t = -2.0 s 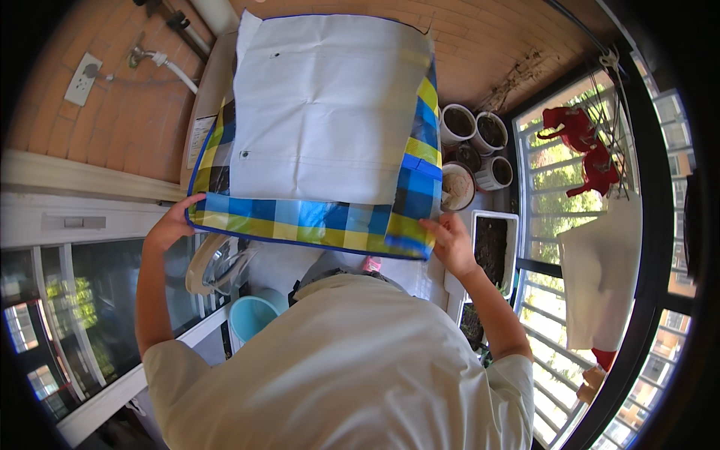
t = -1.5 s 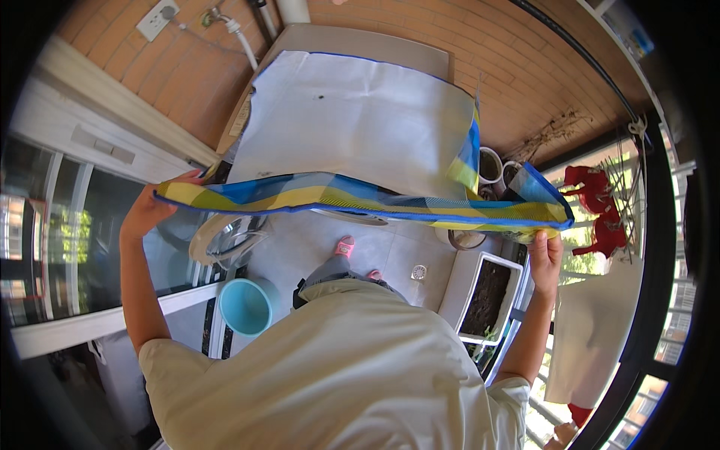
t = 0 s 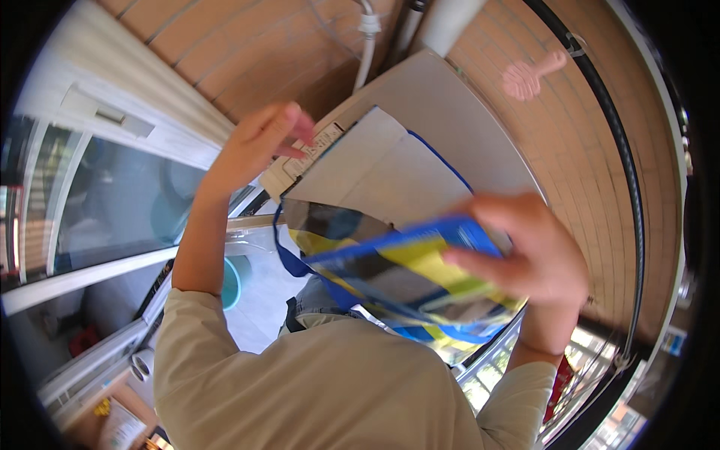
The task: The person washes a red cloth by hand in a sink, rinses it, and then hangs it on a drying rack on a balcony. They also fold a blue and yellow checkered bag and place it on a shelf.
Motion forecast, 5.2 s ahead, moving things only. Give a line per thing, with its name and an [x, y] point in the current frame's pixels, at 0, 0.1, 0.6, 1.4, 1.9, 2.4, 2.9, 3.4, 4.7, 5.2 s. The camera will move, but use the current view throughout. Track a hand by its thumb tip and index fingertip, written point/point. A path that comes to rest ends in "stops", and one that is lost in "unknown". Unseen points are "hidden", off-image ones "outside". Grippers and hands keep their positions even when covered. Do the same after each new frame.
blue and yellow checkered bag: [388, 236] [376, 244] [419, 280] [423, 227] [428, 226] [433, 247] [440, 227] [455, 259] [467, 242] [446, 234]
left hand: [302, 136]/[308, 149] [280, 166]/[283, 173] [370, 235]/[375, 228] [334, 185]/[342, 191] [346, 219]/[360, 218] [346, 235]/[352, 230] [339, 206]/[335, 177] [420, 257]/[443, 241] [379, 223]/[385, 222] [391, 220]/[394, 208]
right hand: [449, 267]/[440, 234] [463, 337]/[454, 307] [415, 415]/[396, 403] [482, 173]/[480, 141] [447, 137]/[448, 126] [404, 157]/[410, 147] [459, 110]/[470, 114] [530, 178]/[530, 187] [550, 259]/[541, 251] [499, 248]/[499, 244]

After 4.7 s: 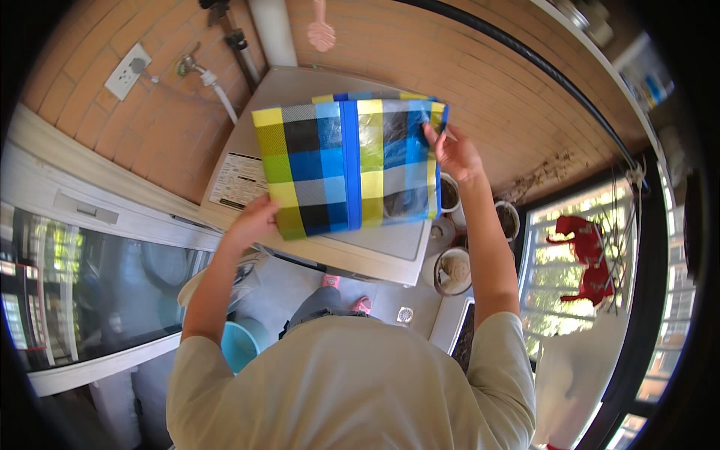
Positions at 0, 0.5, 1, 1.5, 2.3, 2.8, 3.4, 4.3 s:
blue and yellow checkered bag: [349, 166] [346, 179] [354, 209] [353, 284] [399, 266] [453, 232] [491, 234] hidden
left hand: [270, 194]/[285, 196] [283, 190]/[290, 184] [275, 208]/[282, 194] [248, 250]/[279, 200] [358, 284]/[370, 261] [440, 258]/[443, 238] [475, 236]/[478, 222] [613, 261]/[613, 255]
right hand: [443, 129]/[429, 130] [408, 162]/[410, 162] [436, 217]/[433, 202] [431, 287]/[420, 276] [456, 283]/[451, 268] [423, 334]/[463, 286] [521, 322]/[502, 292] unknown

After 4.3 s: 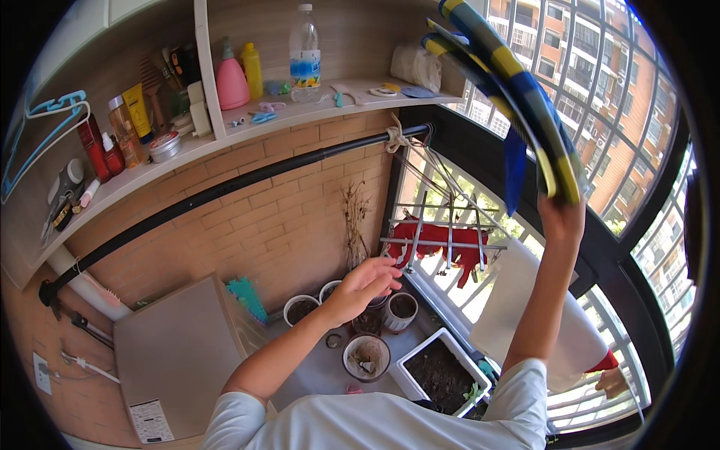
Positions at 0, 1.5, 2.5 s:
blue and yellow checkered bag: [518, 96] [402, 76] [399, 71]
left hand: [385, 277]/[392, 262] [290, 332]/[292, 329] [293, 354]/[295, 352]
right hand: [565, 173]/[558, 159] [448, 83]/[445, 91] [444, 83]/[441, 87]

